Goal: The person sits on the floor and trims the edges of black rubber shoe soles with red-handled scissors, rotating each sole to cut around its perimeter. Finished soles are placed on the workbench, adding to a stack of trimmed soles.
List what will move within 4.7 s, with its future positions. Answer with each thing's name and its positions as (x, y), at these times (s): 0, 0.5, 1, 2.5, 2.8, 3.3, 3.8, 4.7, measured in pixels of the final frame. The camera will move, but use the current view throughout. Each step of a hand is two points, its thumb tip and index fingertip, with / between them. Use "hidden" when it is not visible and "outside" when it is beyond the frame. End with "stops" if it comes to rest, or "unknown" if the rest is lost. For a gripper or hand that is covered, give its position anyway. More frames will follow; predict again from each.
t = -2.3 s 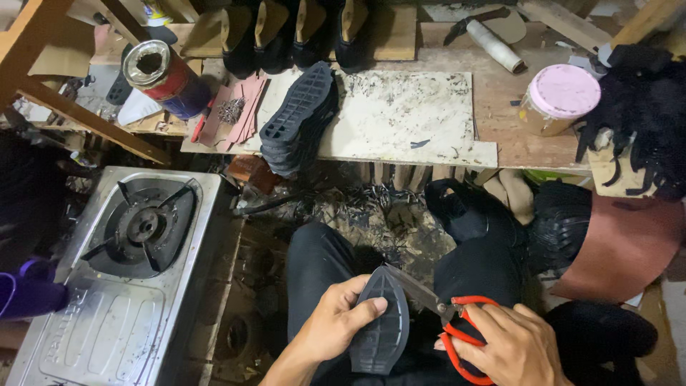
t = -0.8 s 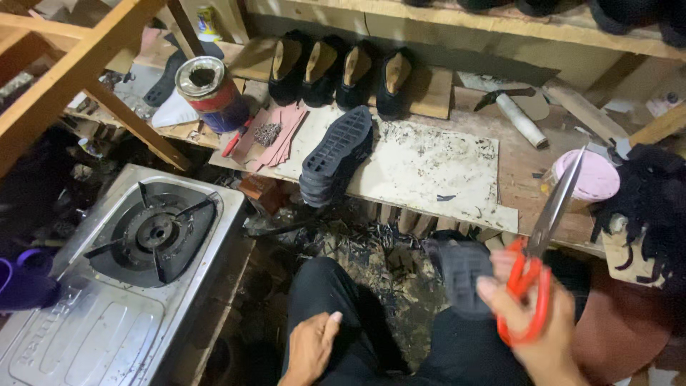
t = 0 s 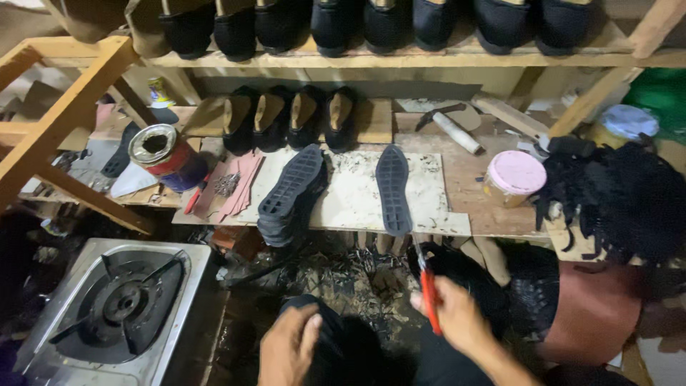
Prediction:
red-handled scissors: (424, 274) (434, 353) (429, 351) outside outside outside outside outside
black rubber shoe sole: (293, 182) (304, 179) (398, 274) (381, 358) (355, 342) (359, 347) (354, 341) (372, 370)
left hand: (316, 320)/(312, 310) (309, 204)/(303, 198) (382, 348)/(384, 305) outside/(395, 355) (369, 348)/(360, 325) (369, 353)/(359, 328) (352, 341)/(344, 316) (363, 366)/(358, 338)
right hand: (415, 298)/(427, 286) (415, 369)/(425, 353) (419, 376)/(425, 362) outside outside outside outside/(429, 373) outside

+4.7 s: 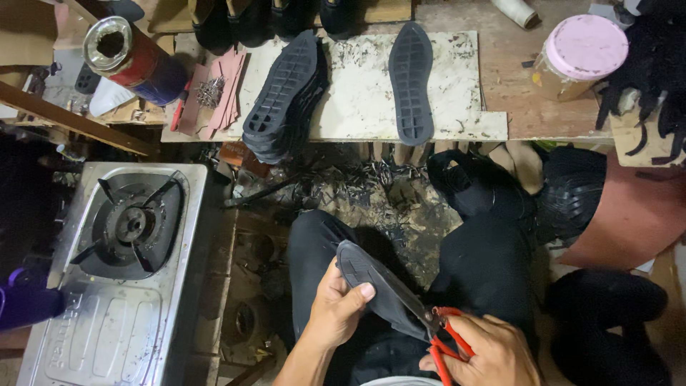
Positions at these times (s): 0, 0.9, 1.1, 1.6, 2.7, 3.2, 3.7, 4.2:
red-handled scissors: (432, 323) (428, 314) (429, 310) (443, 310) (465, 339) (471, 336) (464, 338) (468, 269)
black rubber shoe sole: (381, 289) (377, 292) (378, 285) (379, 290) (378, 318) (376, 323) (377, 325) (426, 287)
left hand: (369, 290)/(364, 261) (371, 297)/(372, 268) (365, 280)/(368, 268) (370, 288)/(378, 275) (380, 320)/(381, 309) (373, 327)/(376, 314) (377, 331)/(377, 316) (403, 348)/(423, 345)
right hand: (424, 363)/(439, 316) (420, 360)/(435, 314) (424, 356)/(437, 307) (438, 358)/(447, 299) outside/(479, 340) outside/(480, 334) (474, 381)/(478, 348) (440, 304)/(446, 285)

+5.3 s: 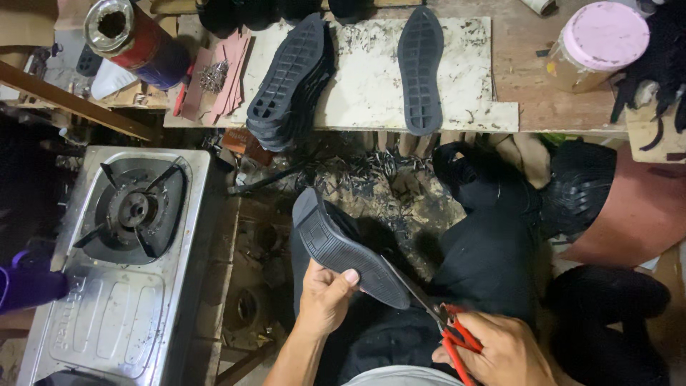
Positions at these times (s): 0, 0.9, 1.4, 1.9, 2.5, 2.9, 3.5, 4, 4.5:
red-handled scissors: (441, 318) (432, 313) (436, 327) (431, 326) (435, 323) (442, 313) (426, 324) (419, 314) (435, 320)
black rubber shoe sole: (348, 252) (374, 264) (372, 275) (379, 294) (391, 294) (391, 291) (372, 285) (384, 303) (372, 301)
left hand: (354, 273)/(346, 246) (362, 268)/(361, 242) (369, 274)/(363, 252) (378, 285)/(378, 258) (388, 293)/(391, 266) (387, 286)/(387, 261) (349, 259)/(353, 241) (370, 281)/(374, 260) (363, 297)/(371, 274)
right hand: (436, 355)/(442, 309) (423, 338)/(443, 326) (433, 360)/(444, 336) (428, 358)/(428, 329) (427, 335)/(423, 314) (425, 343)/(420, 321) (425, 353)/(435, 337) (412, 345)/(423, 315) (425, 357)/(435, 311)

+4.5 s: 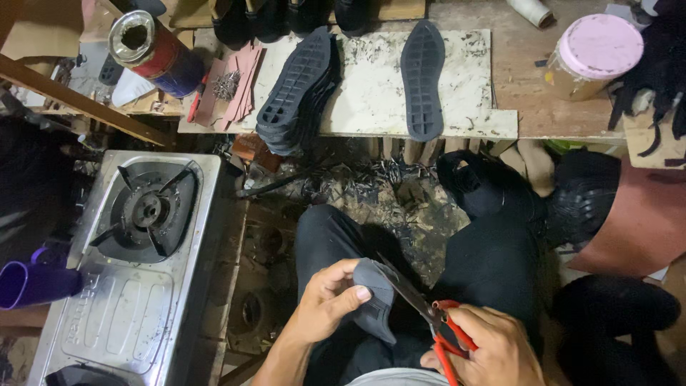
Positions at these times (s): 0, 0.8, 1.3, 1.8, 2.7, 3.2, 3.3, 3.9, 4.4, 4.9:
red-handled scissors: (435, 317) (459, 322) (462, 341) (469, 327) (437, 293) (451, 304) (453, 302) (462, 297) (459, 289) (461, 284)
black rubber shoe sole: (373, 298) (377, 297) (369, 303) (373, 302) (362, 317) (360, 186) (394, 126) (423, 68) (420, 71) (417, 77)
left hand: (364, 294)/(373, 272) (369, 300)/(383, 279) (367, 317)/(386, 289) (370, 320)/(383, 270) (343, 262)/(384, 283) (373, 207)/(340, 161) (386, 163)/(336, 112) (429, 124)/(416, 116) (423, 125)/(411, 114) (361, 78)/(341, 62)
right hand: (424, 354)/(435, 309) (462, 369)/(467, 313) outside/(477, 341) (475, 369)/(478, 327) (438, 330)/(451, 291) (448, 326)/(465, 299) (449, 326)/(466, 303) (457, 322)/(464, 303) (456, 313)/(457, 301) (452, 301)/(456, 289)

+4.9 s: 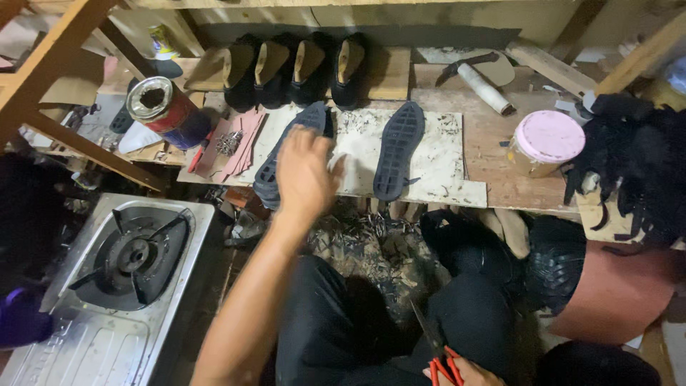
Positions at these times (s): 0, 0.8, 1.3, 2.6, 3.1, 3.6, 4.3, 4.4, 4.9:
red-handled scissors: (437, 350) (433, 356) outside outside outside outside outside stops
black rubber shoe sole: (294, 139) (390, 328) (329, 304) (348, 338) (350, 348) (347, 339) (352, 350) (355, 351) (358, 356)
left hand: (343, 156)/(327, 143) (402, 346)/(412, 339) (342, 328)/(339, 299) (351, 347)/(349, 318) (355, 355)/(356, 329) (329, 325)/(329, 300) (343, 356)/(346, 330) (346, 359)/(350, 332) (352, 367)/(360, 336)
right hand: (428, 368)/(433, 355) (428, 372)/(439, 351) outside outside outside outside outside/(407, 375) stops

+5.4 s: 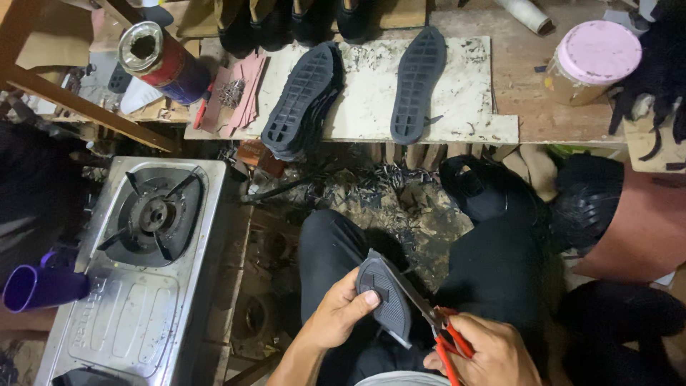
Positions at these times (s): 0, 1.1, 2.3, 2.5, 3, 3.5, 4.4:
red-handled scissors: (436, 321) (450, 334) (460, 356) (463, 359) (434, 289) (437, 305) (436, 328)
black rubber shoe sole: (384, 296) (372, 313) (376, 331) (376, 334) (402, 313) (373, 267) (347, 268)
left hand: (373, 296)/(385, 277) (364, 312)/(369, 303) (371, 337)/(371, 323) (371, 341)/(370, 325) (399, 319)/(397, 296) (373, 282)/(368, 251) (351, 288)/(341, 253)
right hand: (430, 359)/(440, 312) (456, 379)/(461, 330) outside/(476, 354) outside/(482, 367) (424, 322)/(435, 317) (423, 336)/(434, 319) (438, 362)/(441, 320)

